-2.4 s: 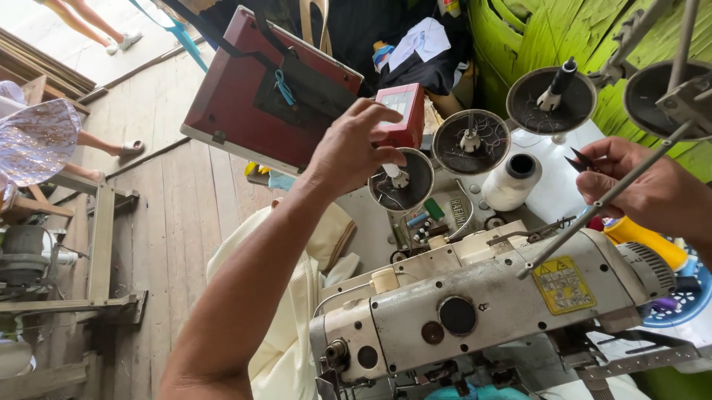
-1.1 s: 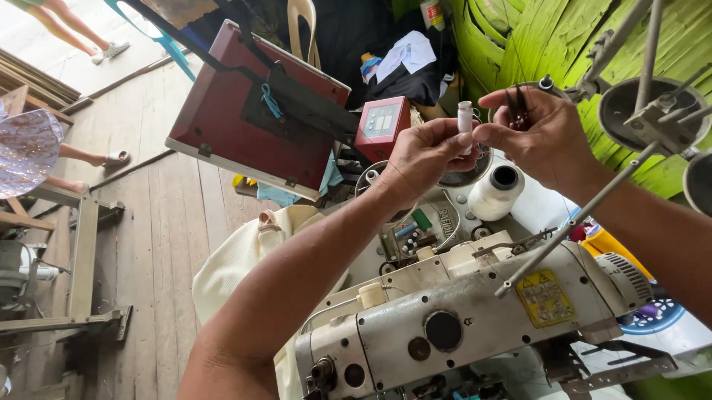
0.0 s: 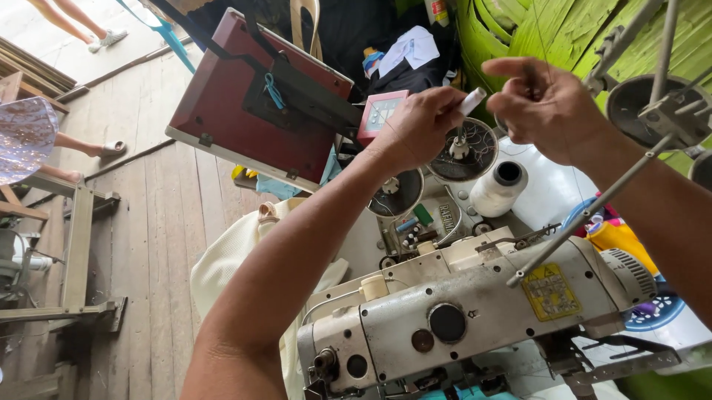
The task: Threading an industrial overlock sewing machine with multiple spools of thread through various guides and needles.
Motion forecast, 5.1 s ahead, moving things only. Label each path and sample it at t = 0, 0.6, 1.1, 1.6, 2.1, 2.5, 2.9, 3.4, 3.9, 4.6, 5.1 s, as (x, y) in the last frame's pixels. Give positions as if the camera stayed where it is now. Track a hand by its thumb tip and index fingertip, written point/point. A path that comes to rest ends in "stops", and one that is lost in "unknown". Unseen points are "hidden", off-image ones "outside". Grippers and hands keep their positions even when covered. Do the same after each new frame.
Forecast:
black thread snips: (532, 84) (526, 82) (524, 88) (528, 75) (499, 81) (497, 77) (491, 84) (505, 119) (505, 97) (517, 96) (520, 113)
small white thread spool: (471, 102) (467, 103) (455, 133) stops
white thread strand: hidden (482, 96) (478, 106) (480, 102) (462, 119) (468, 128) (461, 117) (466, 114) (463, 99) (462, 115) (461, 111)
left hand: (463, 111)/(465, 111) (471, 110)/(468, 110) (480, 125)/(469, 105) (466, 107)/(481, 90) (463, 121)/(475, 125) (465, 129)/(476, 147) (458, 125)/(473, 139) (451, 109)/(456, 105) (450, 113)/(466, 113) (455, 110)/(466, 125) (421, 81)/(436, 88)
right hand: (497, 103)/(487, 72) (493, 98)/(501, 105) (488, 98)/(493, 109) (504, 98)/(500, 111) (472, 109)/(468, 117) (470, 92)/(440, 80) (465, 102)/(462, 114) (459, 129)/(470, 122) (475, 117)/(474, 124) (482, 109)/(461, 93) (485, 118)/(482, 132)

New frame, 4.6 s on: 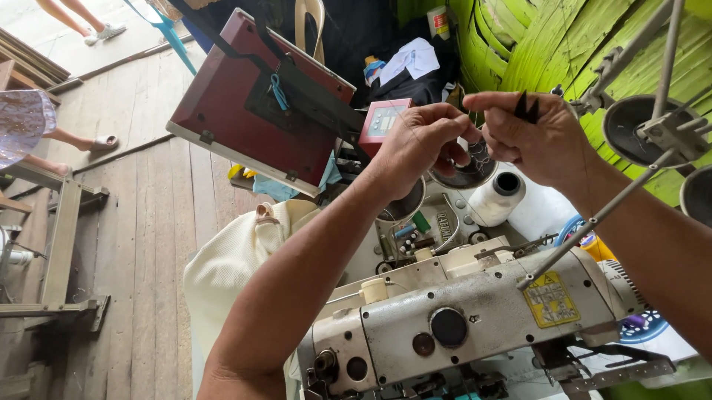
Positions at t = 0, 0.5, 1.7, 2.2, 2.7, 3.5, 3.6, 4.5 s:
black thread snips: (526, 109) (528, 125) (562, 90) hidden hidden (481, 171) (484, 169) (477, 178)
white thread strand: (472, 124) (471, 121) (475, 113) (483, 158) (400, 194) (430, 190) (425, 179) (455, 186)
left hand: (466, 119)/(475, 134) (434, 89)/(448, 97) (452, 89)/(456, 113) (370, 142)/(381, 135) (394, 194)/(392, 201) (392, 173)/(395, 177) (386, 177)/(391, 185) outside
right hand: (492, 120)/(471, 103) (494, 129)/(489, 142) (531, 95)/(523, 115) (545, 100)/(542, 81) (593, 214)/(584, 193) (461, 193)/(460, 203) (464, 188)/(467, 201) (455, 197)/(457, 207)

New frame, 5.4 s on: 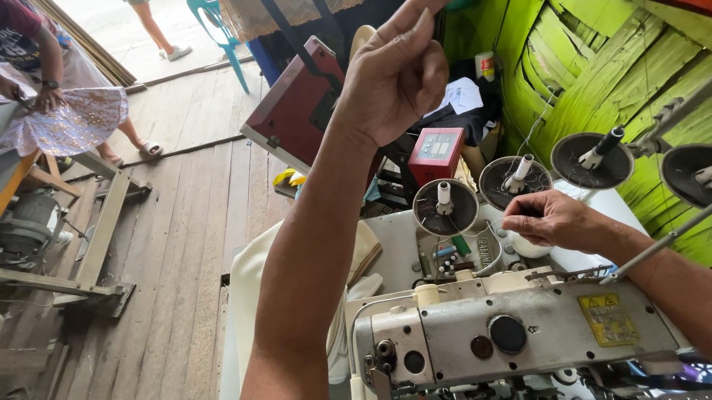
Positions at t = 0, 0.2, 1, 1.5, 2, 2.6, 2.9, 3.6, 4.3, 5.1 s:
black thread snips: (530, 209) (530, 209) (516, 183) (504, 185) (503, 189) (498, 172) (509, 171) (493, 177) (489, 187) (498, 186)
white thread strand: (501, 222) (501, 223) (479, 194) (468, 206) (461, 210) (463, 188) (467, 192) (459, 205) (445, 196) (452, 194)
left hand: (427, 23)/outside (442, 58)/(478, 34) (455, 196)/(461, 197) (463, 210)/(464, 218) (395, 131)/(401, 115) (459, 197)/(465, 175) (452, 195)/(458, 203) (455, 211)/(462, 222) (425, 194)/(431, 193) (441, 202)/(450, 196)
right hand: (505, 224)/(507, 235) (506, 224)/(506, 234) (491, 197)/(490, 206) (478, 206)/(480, 214) (475, 213)/(480, 222) (469, 189)/(469, 199) (487, 196)/(486, 205) (460, 204)/(459, 201) (458, 202)/(461, 205) (463, 197)/(449, 188)

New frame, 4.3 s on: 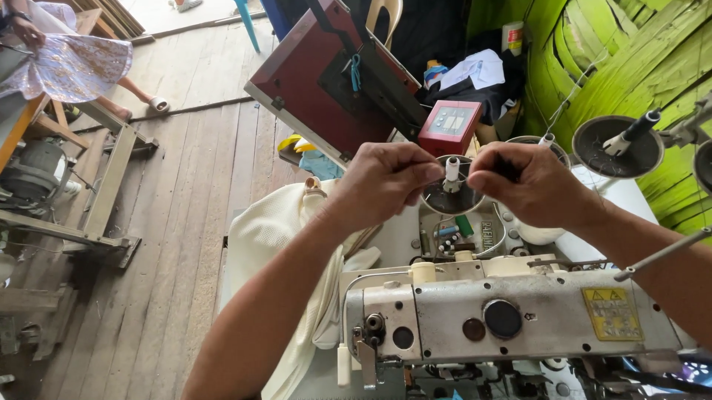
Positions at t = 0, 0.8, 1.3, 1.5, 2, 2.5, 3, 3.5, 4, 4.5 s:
black thread snips: (506, 169) (517, 168) (518, 169) (523, 179) (568, 172) (602, 142) (631, 140) outside hidden hidden
white thread strand: (456, 177) (464, 175) (470, 178) (476, 187) (521, 177) (511, 166) (514, 142) (386, 126) hidden hidden
left hand: (435, 171)/(441, 171) (452, 182)/(462, 176) (464, 184)/(472, 188) (444, 164)/(459, 168) (490, 167)/(518, 152) (456, 145)/(463, 155) (464, 148)/(483, 155) (331, 358)/(333, 367) outside unknown
right hand: (469, 183)/(473, 186) (477, 178)/(463, 167) (473, 187)/(469, 175) (492, 187)/(493, 200) (542, 185)/(537, 191) (570, 154)/(550, 162) (590, 156)/(562, 125) outside outside outside

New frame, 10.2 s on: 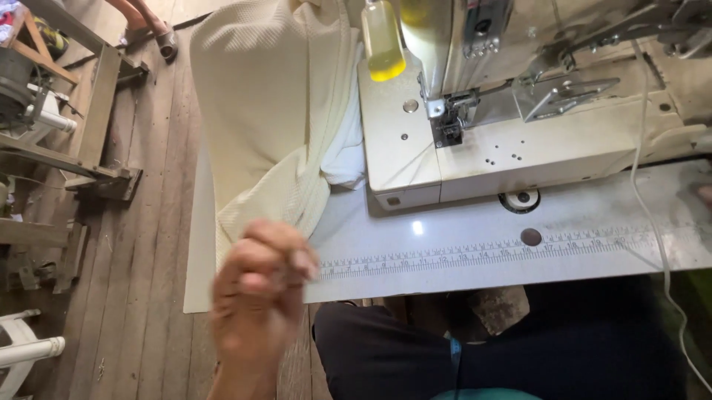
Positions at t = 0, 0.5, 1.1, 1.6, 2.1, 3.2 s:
black thread strand: (384, 187) (368, 240) (394, 195) (448, 177) (434, 216) (453, 201)
left hand: (262, 266)/(282, 275) (267, 259)/(292, 259) (347, 236)/(346, 235) (410, 177)/(426, 175) (407, 130)/(414, 146) (444, 193)/(468, 173)

